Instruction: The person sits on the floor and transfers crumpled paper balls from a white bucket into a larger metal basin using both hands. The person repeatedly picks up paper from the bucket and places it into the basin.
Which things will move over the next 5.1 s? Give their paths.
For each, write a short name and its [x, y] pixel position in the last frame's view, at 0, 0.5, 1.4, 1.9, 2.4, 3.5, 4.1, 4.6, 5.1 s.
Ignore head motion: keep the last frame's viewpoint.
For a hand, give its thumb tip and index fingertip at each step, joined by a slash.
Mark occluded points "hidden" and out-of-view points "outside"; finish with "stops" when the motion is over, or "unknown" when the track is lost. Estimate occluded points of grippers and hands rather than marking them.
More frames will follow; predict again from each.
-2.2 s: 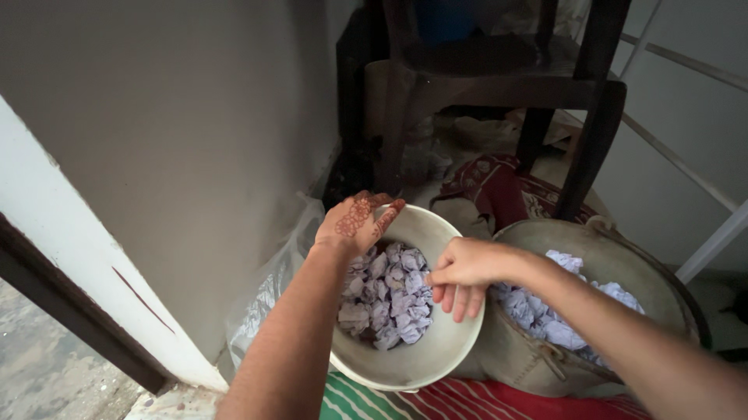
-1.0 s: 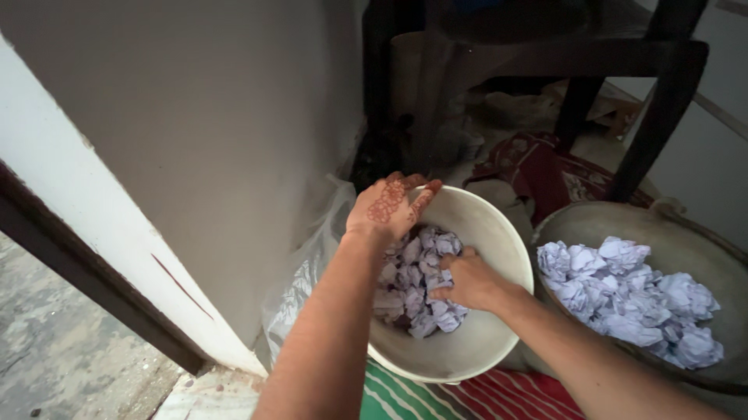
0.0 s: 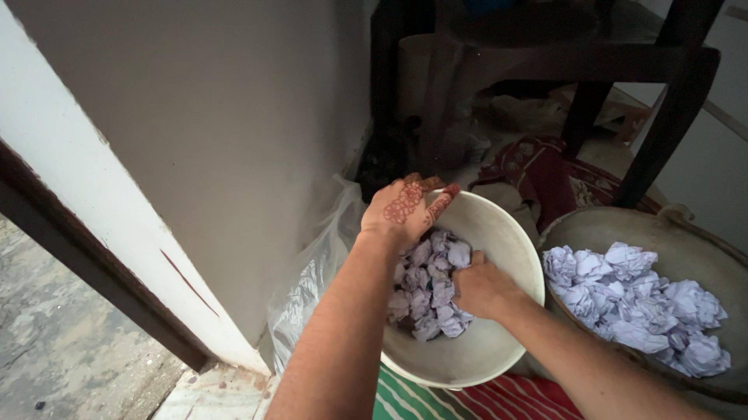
crumpled paper ball: [453, 283] [459, 276] [455, 276] [458, 236] [549, 180] [622, 266] [616, 245] stops
right hand: [459, 299]/[463, 287] [470, 297]/[469, 282] [458, 294]/[470, 261] [464, 263]/[482, 218] [528, 168]/[560, 159] [675, 184]/[714, 117] [525, 203]/[534, 174] [447, 274]/[452, 249] [437, 299]/[442, 278]

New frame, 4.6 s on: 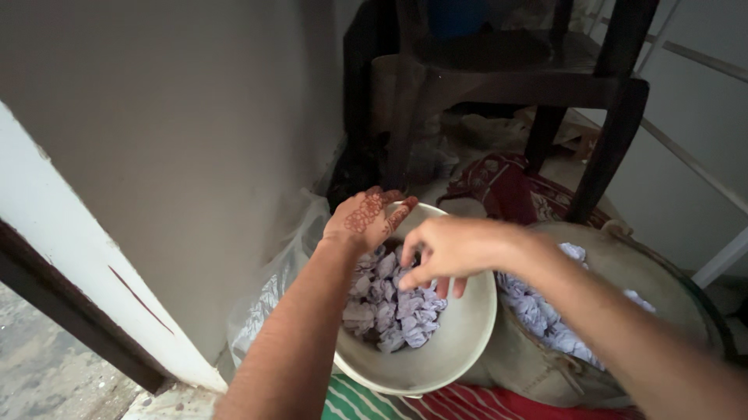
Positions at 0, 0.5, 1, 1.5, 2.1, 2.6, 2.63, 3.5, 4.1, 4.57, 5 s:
left hand: [411, 204]/[401, 198] [411, 205]/[404, 199] [413, 205]/[405, 200] [412, 209]/[408, 202] [414, 210]/[411, 203] [417, 213]/[417, 205] [418, 212]/[415, 205] [421, 210]/[412, 207] [423, 212]/[415, 206] [427, 216]/[419, 210] [429, 216]/[419, 209]
right hand: [403, 285]/[411, 261] [398, 310]/[405, 290] [393, 310]/[393, 280] [416, 314]/[405, 275] [423, 317]/[423, 256] [421, 320]/[422, 254] [421, 321]/[422, 254] [426, 333]/[417, 280] [416, 350]/[397, 314] [426, 343]/[410, 328] [425, 343]/[411, 320]

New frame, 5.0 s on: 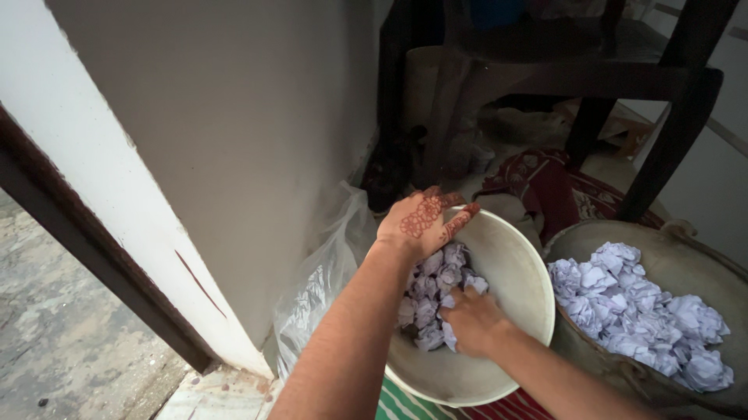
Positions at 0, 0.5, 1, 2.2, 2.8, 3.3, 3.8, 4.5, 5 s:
crumpled paper ball: hidden hidden [449, 317] [445, 304] [436, 314] [440, 311] [451, 298] [553, 206] [637, 196]
left hand: [476, 211]/[463, 204] [476, 210]/[463, 205] [477, 210]/[463, 205] [465, 205]/[453, 198] [466, 205]/[454, 198] [460, 206]/[459, 198] [457, 205]/[452, 197] [462, 201]/[449, 195] [462, 198]/[449, 194]
right hand: [462, 341]/[446, 316] [455, 323]/[437, 309] [462, 332]/[445, 314] [439, 274]/[447, 269] [429, 293]/[437, 309] [437, 322]/[439, 285] [445, 314]/[438, 275] [531, 210]/[545, 188] [626, 222]/[609, 165]

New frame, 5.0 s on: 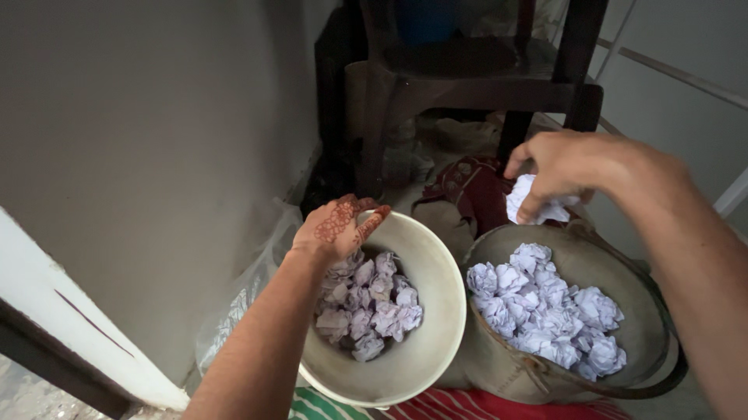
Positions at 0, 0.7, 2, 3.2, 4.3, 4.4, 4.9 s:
crumpled paper ball: [535, 201] [535, 313] stops
left hand: [385, 211]/[377, 207] [384, 213]/[377, 206] [384, 216]/[379, 209] [387, 220]/[389, 211] [395, 223]/[389, 216] [394, 224]/[391, 216] [388, 217]/[384, 209]
right hand: [524, 225]/[512, 174] [483, 226]/[485, 188] [375, 354]/[369, 325] [406, 352]/[385, 311] [415, 341]/[397, 305] [415, 343]/[397, 301] [397, 318]/[409, 316]

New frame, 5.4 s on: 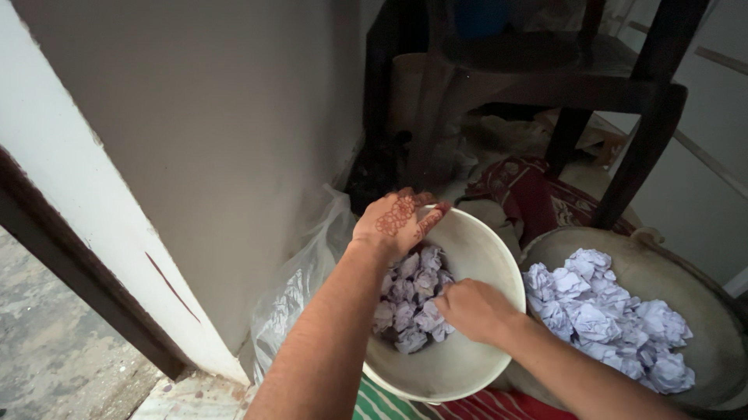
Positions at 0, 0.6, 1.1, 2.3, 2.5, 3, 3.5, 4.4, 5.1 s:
crumpled paper ball: hidden [433, 278] [462, 241] [576, 196] [598, 227] [611, 234] hidden hidden hidden
left hand: [442, 210]/[443, 205] [442, 208]/[433, 200] [440, 209]/[440, 200] [441, 205]/[429, 200] [443, 205]/[431, 199] [442, 205]/[427, 198] [441, 206]/[430, 197] [442, 209]/[438, 200] [442, 207]/[431, 200]
right hand: [441, 298]/[455, 308] [424, 285]/[447, 292] [442, 260]/[468, 268] [574, 231]/[561, 214] [574, 236]/[564, 216] [581, 245]/[577, 213] [552, 240]/[558, 218] [438, 322]/[438, 318] [435, 333]/[420, 306]

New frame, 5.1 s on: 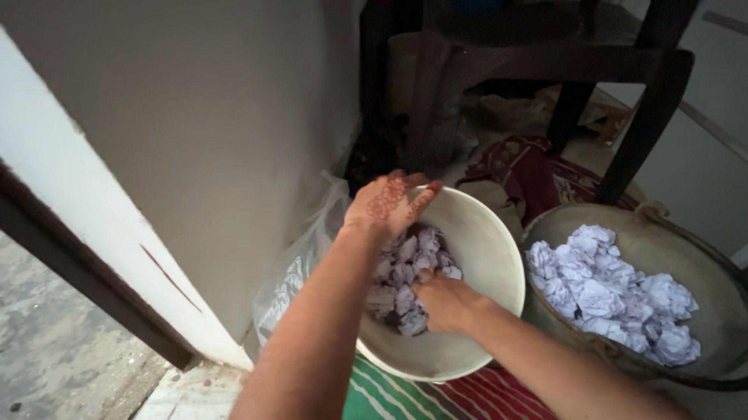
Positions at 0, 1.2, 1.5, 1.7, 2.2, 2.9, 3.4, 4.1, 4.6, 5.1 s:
crumpled paper ball: hidden hidden hidden [425, 296] [417, 285] [422, 299] [422, 302] [426, 286] [428, 272] [527, 191]
right hand: [435, 316]/[419, 290] [438, 324]/[437, 321] [432, 314]/[434, 315] [439, 310]/[433, 304] [418, 294]/[426, 279] [422, 320]/[426, 276] [415, 292]/[422, 279] [416, 306]/[428, 298] [439, 301]/[431, 288] [500, 226]/[507, 210]

